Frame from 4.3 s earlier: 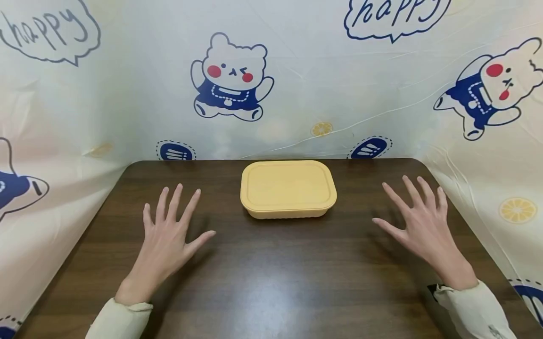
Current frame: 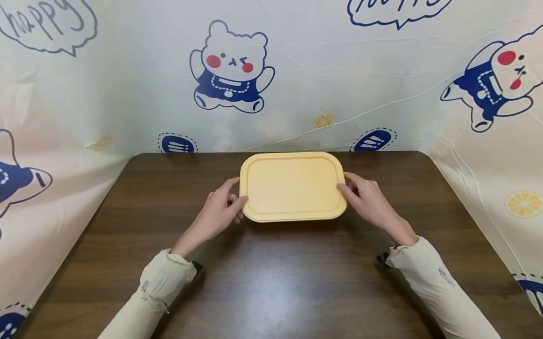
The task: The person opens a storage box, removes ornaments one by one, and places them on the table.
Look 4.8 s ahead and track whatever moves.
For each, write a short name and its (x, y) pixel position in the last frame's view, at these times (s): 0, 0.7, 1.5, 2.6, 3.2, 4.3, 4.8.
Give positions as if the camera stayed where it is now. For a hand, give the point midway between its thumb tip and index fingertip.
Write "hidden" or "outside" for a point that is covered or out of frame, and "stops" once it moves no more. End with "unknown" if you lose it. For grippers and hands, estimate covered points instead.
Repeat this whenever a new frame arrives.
yellow box lid: (293, 186) (292, 210) (294, 241) (294, 244) stops
left hand: (238, 188) (235, 213) (238, 244) (243, 245) (230, 219) (239, 172) (241, 174)
right hand: (332, 180) (334, 205) (336, 237) (332, 239) (334, 217) (312, 173) (303, 173)

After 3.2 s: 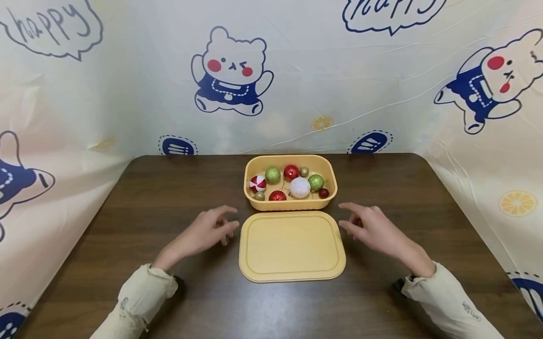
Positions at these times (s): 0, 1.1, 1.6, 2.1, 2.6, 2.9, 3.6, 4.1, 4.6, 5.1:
white ball ornament: (300, 187) (300, 187) (300, 187) (298, 188) (298, 188) (300, 187) (307, 176) (317, 172) (331, 170) (345, 168)
left hand: (230, 218) (239, 173) (240, 175) stops
right hand: (331, 217) (310, 174) (301, 174) (289, 186) (288, 186) (289, 185) (299, 175) (308, 170) (323, 168) (339, 166)

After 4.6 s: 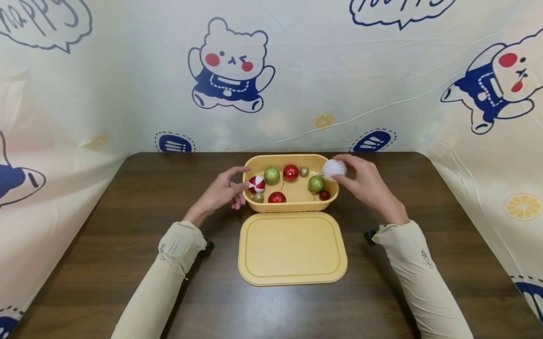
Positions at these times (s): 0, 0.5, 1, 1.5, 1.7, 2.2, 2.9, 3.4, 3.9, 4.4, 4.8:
white ball ornament: (334, 170) (348, 168) (360, 177) stops
right hand: (326, 168) (342, 166) (351, 174) (353, 174) (353, 174) (350, 171) (323, 169) (309, 172) (303, 184) stops

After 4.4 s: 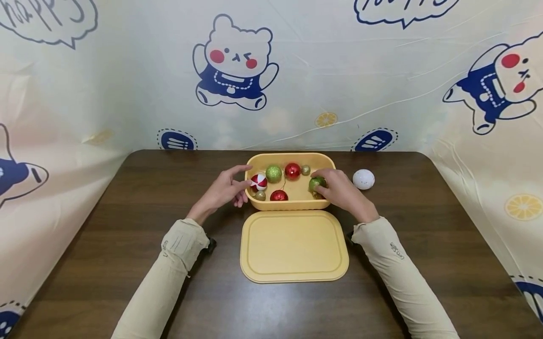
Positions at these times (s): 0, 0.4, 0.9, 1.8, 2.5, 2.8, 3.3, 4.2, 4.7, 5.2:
green glitter ball ornament: (317, 186) (318, 185) (319, 184) (322, 180) (329, 176) (334, 173) (352, 174) (376, 172) (385, 174) (388, 180)
right hand: (305, 182) (306, 181) (307, 180) (309, 178) (318, 176) (323, 173) (343, 172) (365, 171) (376, 172) (378, 178)

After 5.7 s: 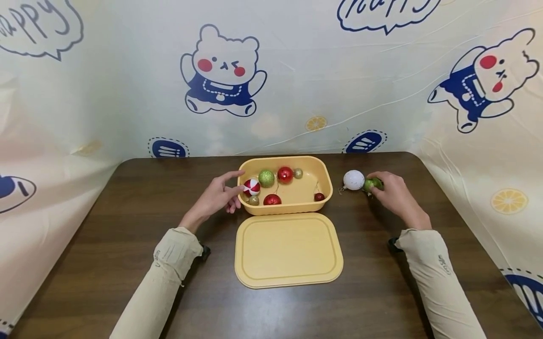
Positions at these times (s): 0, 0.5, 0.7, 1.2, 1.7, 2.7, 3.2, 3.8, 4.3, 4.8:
right hand: (363, 183) (362, 183) (362, 182) (360, 177) (345, 175) (297, 172) (277, 183) (266, 195) stops

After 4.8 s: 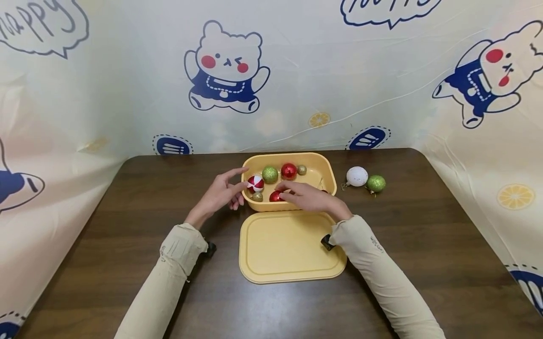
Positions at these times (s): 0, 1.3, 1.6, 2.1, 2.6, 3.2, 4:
shiny red ball ornament: (277, 197) (280, 196) (283, 196) (288, 191) (295, 183) (316, 175) (342, 171)
right hand: (269, 193) (269, 194) (272, 194) (274, 191) (282, 183) (306, 173) (335, 166)

